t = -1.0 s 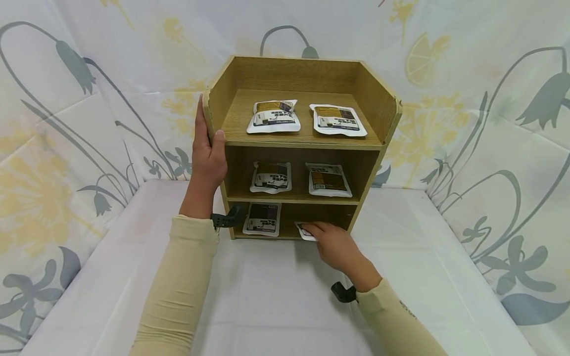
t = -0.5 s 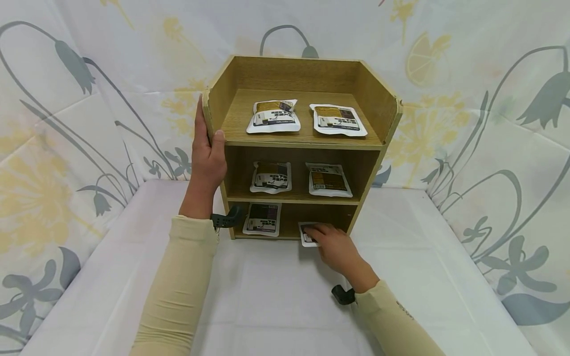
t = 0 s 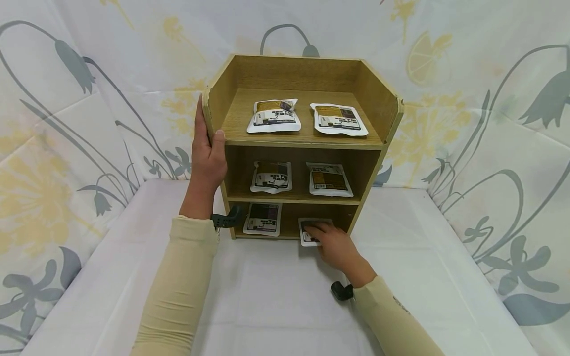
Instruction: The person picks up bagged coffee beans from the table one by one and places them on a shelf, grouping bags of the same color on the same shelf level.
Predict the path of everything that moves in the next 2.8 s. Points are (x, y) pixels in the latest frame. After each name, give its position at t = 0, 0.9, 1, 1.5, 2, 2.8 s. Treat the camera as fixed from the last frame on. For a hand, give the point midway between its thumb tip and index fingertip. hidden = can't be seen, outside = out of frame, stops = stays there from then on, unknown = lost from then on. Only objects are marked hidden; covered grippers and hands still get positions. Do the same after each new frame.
white coffee bean bag with dark label: (316, 231) (318, 221) stops

